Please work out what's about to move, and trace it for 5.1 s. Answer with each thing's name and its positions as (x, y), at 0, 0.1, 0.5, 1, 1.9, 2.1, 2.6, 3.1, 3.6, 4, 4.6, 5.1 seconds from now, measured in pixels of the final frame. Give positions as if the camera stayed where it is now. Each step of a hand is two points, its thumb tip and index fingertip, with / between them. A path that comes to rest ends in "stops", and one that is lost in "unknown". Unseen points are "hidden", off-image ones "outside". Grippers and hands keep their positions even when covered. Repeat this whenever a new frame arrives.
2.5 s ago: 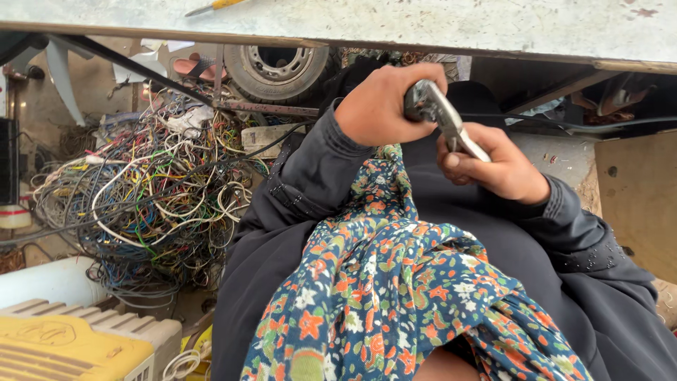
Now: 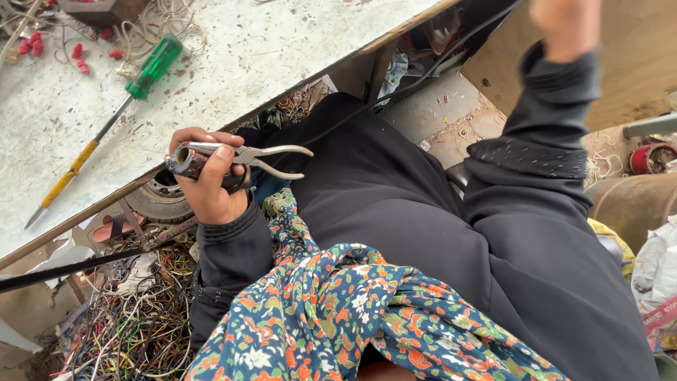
silver metal pliers: (250, 156) (249, 155) (250, 157) (260, 166) (299, 108) (294, 124) (289, 127) (289, 149) (300, 135) (319, 149) (296, 151) (275, 138)
black cylindrical part with copper winding: (201, 166) (201, 166) (204, 168) (215, 174) (223, 153) (233, 149) (233, 142) (239, 141) (245, 140) (262, 158) (257, 151) (232, 147)
left hand: (223, 148)/(201, 138) (226, 149)/(203, 137) (229, 150)/(208, 140) (244, 158)/(223, 149) (255, 149)/(235, 131) (265, 147)/(241, 122) (259, 147)/(239, 118) (261, 144)/(246, 122) (276, 149)/(252, 121) (297, 173)/(274, 139) (274, 142)/(264, 133) (264, 142)/(238, 132)

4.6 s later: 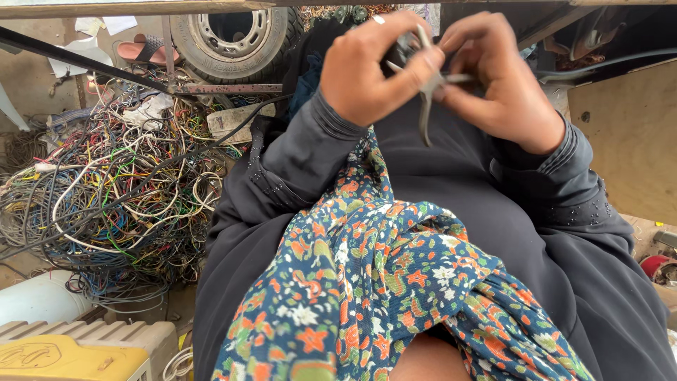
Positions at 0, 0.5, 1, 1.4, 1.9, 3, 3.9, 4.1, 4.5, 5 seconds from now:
silver metal pliers: (432, 79) (416, 47) (423, 58) (415, 58) (417, 60) (451, 97) (472, 58) (462, 72) (478, 87) (487, 118)
black cylindrical part with copper winding: (400, 53) (378, 28) (392, 35) (383, 37) (385, 40) (414, 87) (438, 41) (429, 65) (439, 104) (449, 137)
left hand: (433, 55)/(422, 35) (422, 48)/(396, 13) (397, 52)/(394, 7) (385, 53)/outside (389, 56)/outside (429, 116)/(432, 90) (436, 65)/(424, 25) (440, 76)/(437, 43) (443, 146)/(449, 127) (432, 181)/(434, 170)
right hand: (434, 97)/(453, 44) (419, 83)/(435, 20) (419, 103)/(435, 24) (407, 111)/(422, 50) (410, 86)/(430, 75) (446, 135)/(453, 122) (451, 94)/(459, 87) (454, 99)/(466, 94) (479, 88)/(488, 79) (475, 74)/(496, 78)

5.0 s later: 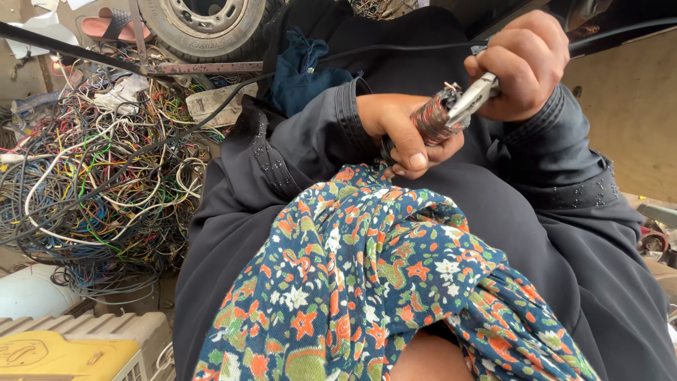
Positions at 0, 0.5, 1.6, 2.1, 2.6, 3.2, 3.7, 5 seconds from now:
silver metal pliers: (475, 96) (486, 8) (478, 42) (483, 76) (505, 50) outside (497, 25) (511, 33)
black cylindrical part with copper winding: (436, 119) (442, 24) (433, 61) (435, 98) (462, 92) (461, 8) (440, 45) (393, 31)
left hand: (418, 166)/(421, 154) (449, 44)/outside (451, 82)/(456, 48) (428, 153)/(425, 137) (448, 149)/(444, 145) (468, 48)/outside (466, 89)/(466, 58) (431, 16)/outside
right hand: (462, 49)/(484, 53) (492, 37)/(494, 17) (505, 51)/(496, 27) (494, 39)/(498, 27) (486, 2)/outside (509, 1)/outside (499, 12)/outside (466, 85)/outside

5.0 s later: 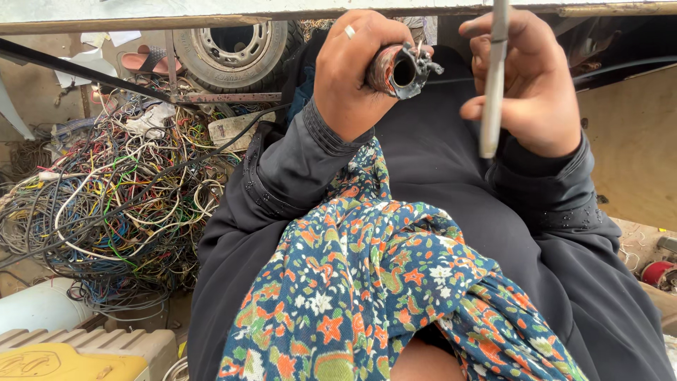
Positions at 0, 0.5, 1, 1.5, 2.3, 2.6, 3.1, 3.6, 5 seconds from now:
silver metal pliers: (495, 74) (464, 86) (497, 130) (497, 153) (480, 151) (481, 91) (436, 84) (430, 88) (420, 57)
black cylindrical part with copper winding: (394, 70) (398, 85) (415, 97) (419, 107) (407, 106) (389, 35) (390, 39) (389, 35) (372, 10)
left hand: (425, 59)/(405, 45) (422, 47)/(406, 45) (441, 116)/(433, 79) (444, 137)/(440, 94) (430, 86)/(417, 66) (407, 59)/(378, 6) (389, 43)/(382, 5) (381, 33)/(382, 1) (358, 28)/outside
right hand: (458, 117)/(475, 36) (433, 130)/(458, 67) (450, 112)/(466, 68) (452, 118)/(468, 89) (435, 115)/(453, 70) (426, 97)/(452, 55) (421, 110)/(457, 63) (418, 110)/(457, 71) (415, 105)/(438, 52)

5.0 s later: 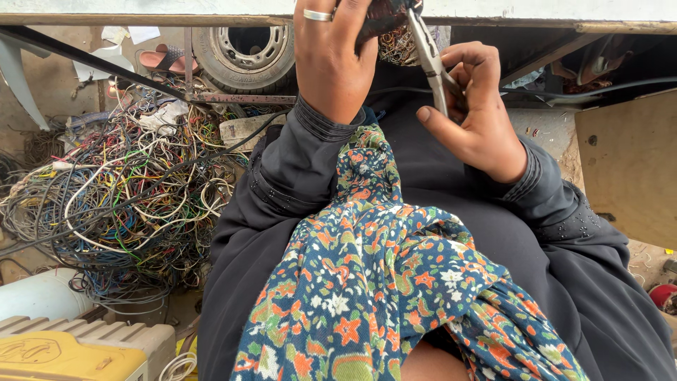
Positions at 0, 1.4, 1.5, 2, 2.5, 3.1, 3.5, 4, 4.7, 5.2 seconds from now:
silver metal pliers: (432, 64) (449, 51) (450, 57) (472, 72) (470, 100) (507, 60) (468, 85) (445, 89) (439, 74) (436, 49)
black cylindrical part with copper winding: (387, 15) (396, 31) (398, 37) (409, 82) (429, 131) (410, 46) (416, 53) (418, 55) (404, 63) (407, 56)
left hand: (371, 31)/outside (406, 42)/(387, 7) (409, 50)/(396, 14) (423, 137)/(427, 102) (433, 194)/(435, 163) (416, 56)/(411, 16) (394, 62)/(415, 19) (385, 52)/(416, 18) (381, 54)/(401, 30) (398, 69)/(400, 27)
right hand: (424, 110)/(450, 59) (441, 69)/(460, 53) (444, 73)/(460, 59) (478, 79)/(476, 65) (455, 98)/(459, 87) (523, 83)/(497, 37) (445, 130)/(465, 74) (446, 128)/(451, 80) (435, 105)/(461, 74) (450, 76)/(455, 43)

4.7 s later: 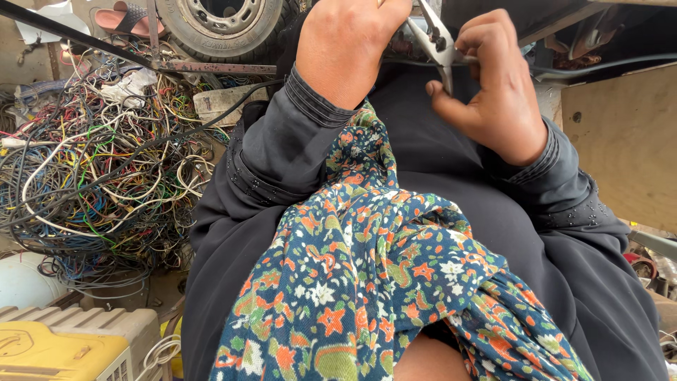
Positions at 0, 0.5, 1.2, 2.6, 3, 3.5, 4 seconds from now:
silver metal pliers: (441, 50) (443, 21) (469, 30) (460, 51) (472, 66) (466, 79) (453, 102)
black cylindrical part with copper winding: (404, 36) (407, 28) (428, 33) (423, 46) (428, 65) (426, 63) (415, 97)
left hand: (380, 24)/outside (396, 43)/outside (422, 46)/(433, 2) (421, 55)/(432, 19) (437, 69)/(441, 38) (435, 66)/(442, 32) (416, 116)/(429, 76)
right hand: (435, 84)/(466, 51) (455, 53)/(464, 15) (442, 60)/(453, 55) (435, 78)/(434, 81) (441, 108)/(441, 127) (446, 117)/(446, 132) (448, 108)/(451, 102)

